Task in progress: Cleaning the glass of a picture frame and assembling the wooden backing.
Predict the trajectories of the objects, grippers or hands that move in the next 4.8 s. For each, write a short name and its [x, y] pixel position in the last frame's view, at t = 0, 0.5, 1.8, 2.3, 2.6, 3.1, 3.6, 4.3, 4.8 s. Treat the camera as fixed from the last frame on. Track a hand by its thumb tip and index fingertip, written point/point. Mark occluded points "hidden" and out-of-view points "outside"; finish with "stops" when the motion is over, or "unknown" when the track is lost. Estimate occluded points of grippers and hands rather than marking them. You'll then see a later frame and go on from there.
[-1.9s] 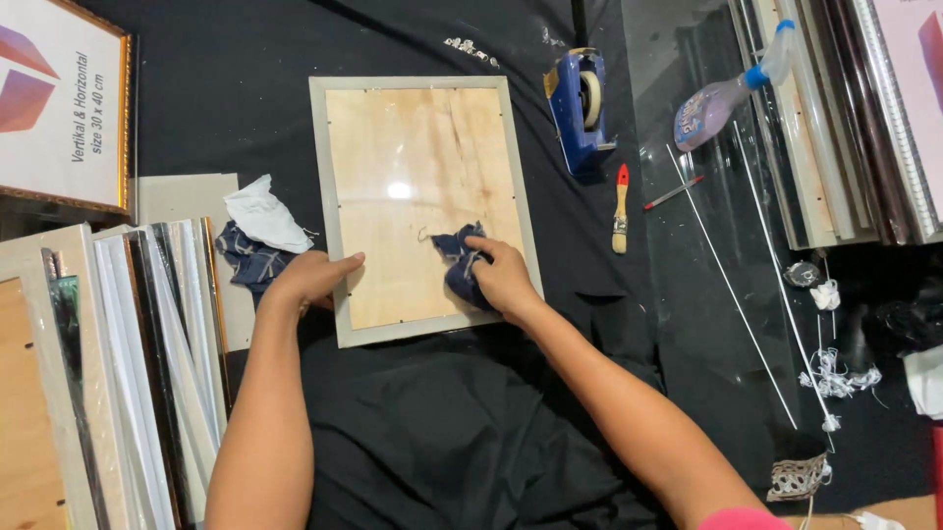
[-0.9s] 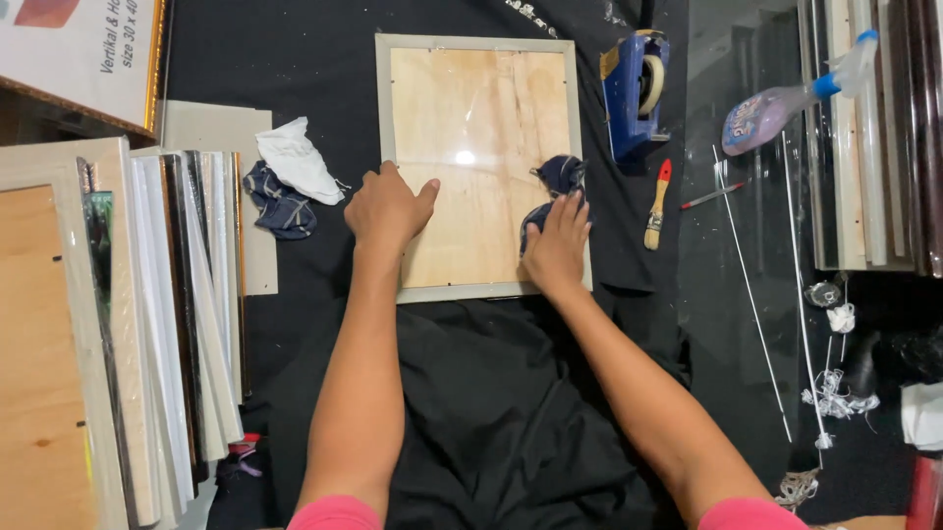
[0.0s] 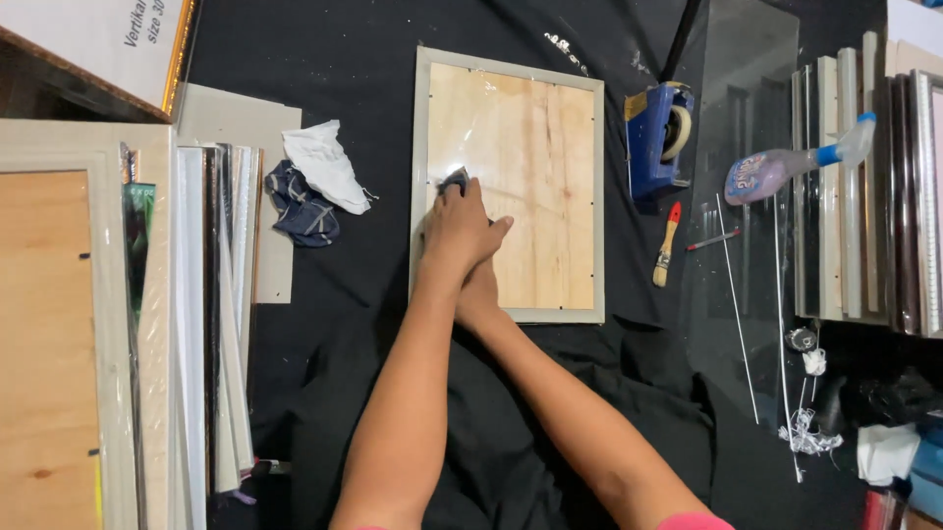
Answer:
dark blue checked cloth: [454, 185] [571, 177] [497, 115] [467, 92] [440, 89] [429, 243] [426, 79] [451, 166] [470, 150]
left hand: [509, 220]/[470, 183] [509, 206]/[469, 166] [518, 204]/[471, 161] [514, 200]/[468, 158] [510, 184]/[459, 143] [532, 202]/[484, 163] [510, 166]/[457, 140] [525, 208]/[481, 171] [517, 208]/[470, 164]
right hand: [466, 259]/[491, 220] [542, 196]/[574, 177] [493, 136]/[515, 107] [447, 120]/[471, 86] [435, 128]/[436, 90] [447, 240]/[439, 202] [425, 111]/[424, 74] [457, 167]/[453, 126] [476, 209]/[473, 165]

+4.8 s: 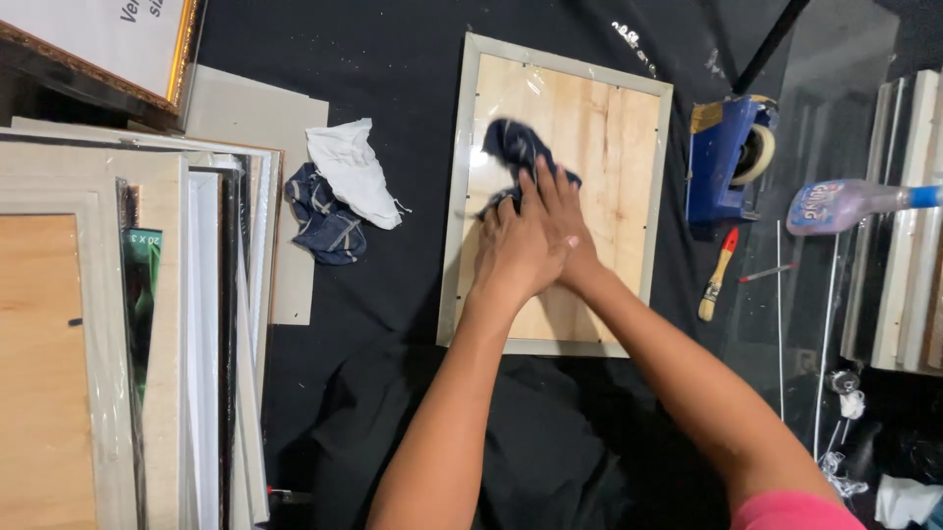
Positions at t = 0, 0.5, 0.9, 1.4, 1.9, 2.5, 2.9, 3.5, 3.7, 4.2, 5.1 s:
picture frame with wooden backing: [560, 196] [560, 196] [560, 196] [560, 196] [560, 196] [560, 196] [556, 220] [621, 227] [615, 223] [602, 219] [617, 224]
dark blue checked cloth: [519, 156] [559, 211] [576, 131] [593, 296] [617, 128] [607, 308] [612, 297] [584, 313] [625, 288] [617, 277] [590, 106]
left hand: [575, 239]/[522, 180] [579, 249]/[532, 200] [568, 242]/[523, 200] [579, 252]/[534, 208] [562, 231]/[516, 191] [533, 247]/[469, 206] [503, 240]/[427, 223] [547, 240]/[507, 289] [548, 237]/[513, 287] [547, 228]/[500, 287] [572, 240]/[517, 273]
right hand: [518, 222]/[520, 173] [564, 268]/[559, 219] [566, 171]/[583, 129] [585, 310]/[606, 272] [613, 149]/[634, 117] [577, 357]/[612, 317] [596, 339]/[623, 313] [604, 330]/[606, 280] [640, 287]/[651, 263] [633, 294]/[635, 251] [607, 118]/[590, 76]

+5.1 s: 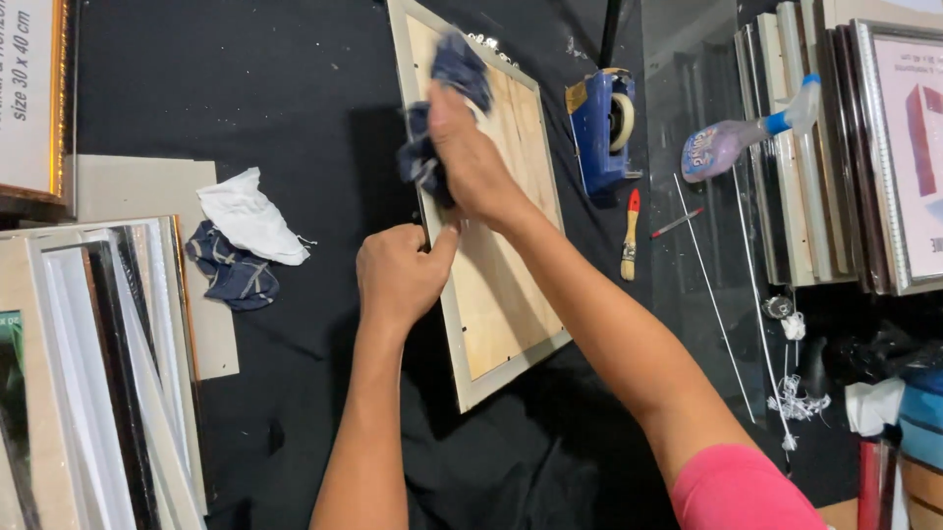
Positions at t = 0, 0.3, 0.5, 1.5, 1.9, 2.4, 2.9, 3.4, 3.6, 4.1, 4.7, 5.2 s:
picture frame with wooden backing: [489, 203] [488, 205] [486, 198] [570, 173] [599, 184] [515, 114] [235, 82] outside outside outside outside outside
dark blue checked cloth: [442, 106] [447, 79] [530, 209] hidden hidden [583, 282] stops
left hand: [451, 227]/[404, 268] [446, 225]/[419, 269] [444, 226]/[421, 276] [550, 270]/[542, 254] [466, 234]/[428, 242] [344, 204]/[369, 188] [198, 181]/[225, 205] outside outside outside outside outside
right hand: [438, 112]/[429, 81] [461, 101]/[465, 70] [519, 237]/[533, 194] [558, 180]/[576, 170] [710, 198]/[717, 174] [830, 145]/[858, 92] [406, 289]/[441, 255] stops

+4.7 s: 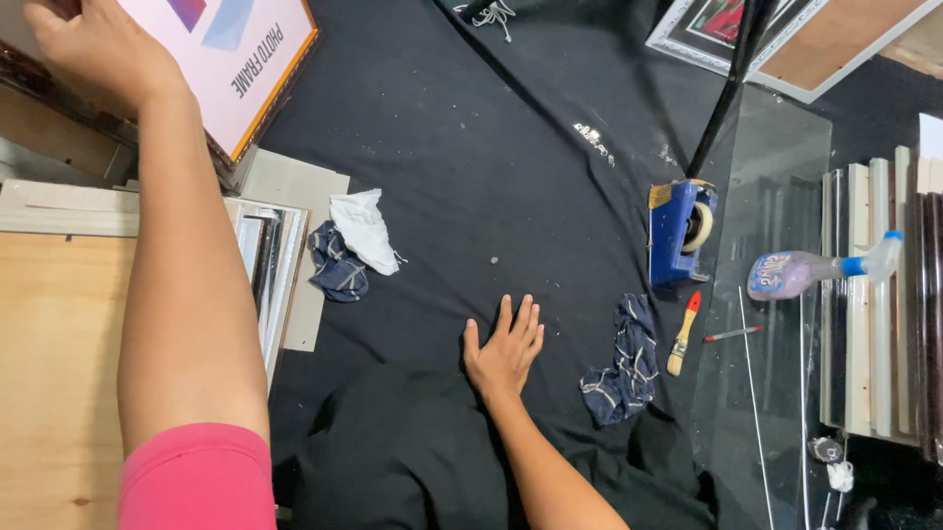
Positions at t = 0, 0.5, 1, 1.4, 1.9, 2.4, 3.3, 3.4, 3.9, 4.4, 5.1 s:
picture frame with wooden backing: [218, 32] [214, 37] [291, 41] [554, 143] [602, 215] [510, 236] [482, 237] [484, 234] [467, 236] [473, 220] [482, 232]
left hand: outside outside outside [434, 210]/[455, 221] [539, 256]/[564, 254] [512, 262]/[549, 262] [430, 314]/[487, 285] [418, 329]/[477, 297] [455, 351]/[385, 343] [434, 332]/[392, 321] [505, 360]/[499, 334]
right hand: [472, 323]/[508, 297] [473, 324]/[510, 298] [474, 321]/[511, 294] [601, 395]/[574, 344] [651, 410]/[663, 423] [619, 414]/[639, 378] [585, 378]/[563, 354] [579, 373]/[558, 351] [523, 362]/[501, 345] [507, 367]/[506, 329] [721, 273]/[714, 269]

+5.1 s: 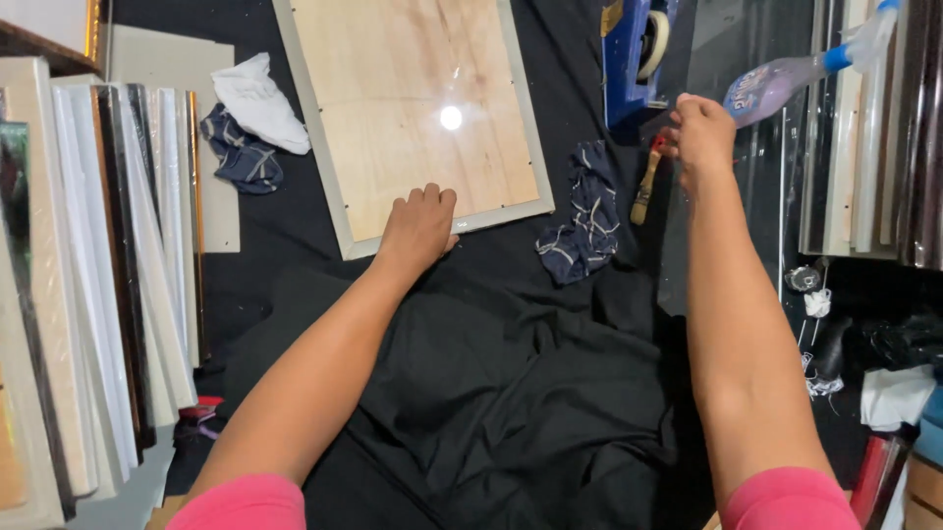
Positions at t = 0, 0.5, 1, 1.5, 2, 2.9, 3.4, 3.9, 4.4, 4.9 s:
strip of clear tape: hidden hidden [652, 113] [570, 182] [481, 236] [455, 237] stops
left hand: [453, 239]/[439, 209] [440, 244]/[439, 213] [441, 245]/[439, 209] [453, 236]/[443, 206] [488, 246]/[473, 230] [442, 241]/[441, 246] [450, 244]/[448, 247] stops
right hand: [684, 97]/[678, 97] [653, 86]/[650, 93] [648, 116]/[650, 122] [571, 163]/[565, 154] [489, 248]/[510, 202] [467, 239]/[462, 217] [463, 238]/[462, 220] [463, 240]/[464, 220] [463, 241]/[464, 221] [458, 248]/[464, 220]

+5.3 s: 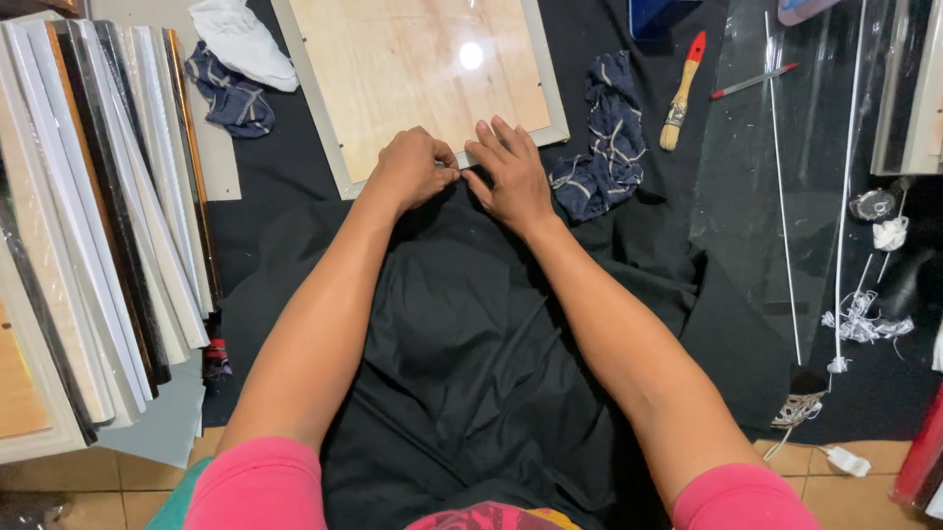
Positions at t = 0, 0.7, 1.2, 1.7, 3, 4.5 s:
left hand: [454, 172]/[452, 171] [452, 171]/[454, 169] [448, 164]/[450, 163] [447, 158]/[439, 164] [471, 170]/[432, 144] [500, 140]/[495, 119]
right hand: [463, 171]/[467, 144] [461, 167]/[467, 143] [460, 168]/[467, 144] [458, 168]/[467, 145] outside [554, 117]/[556, 65]

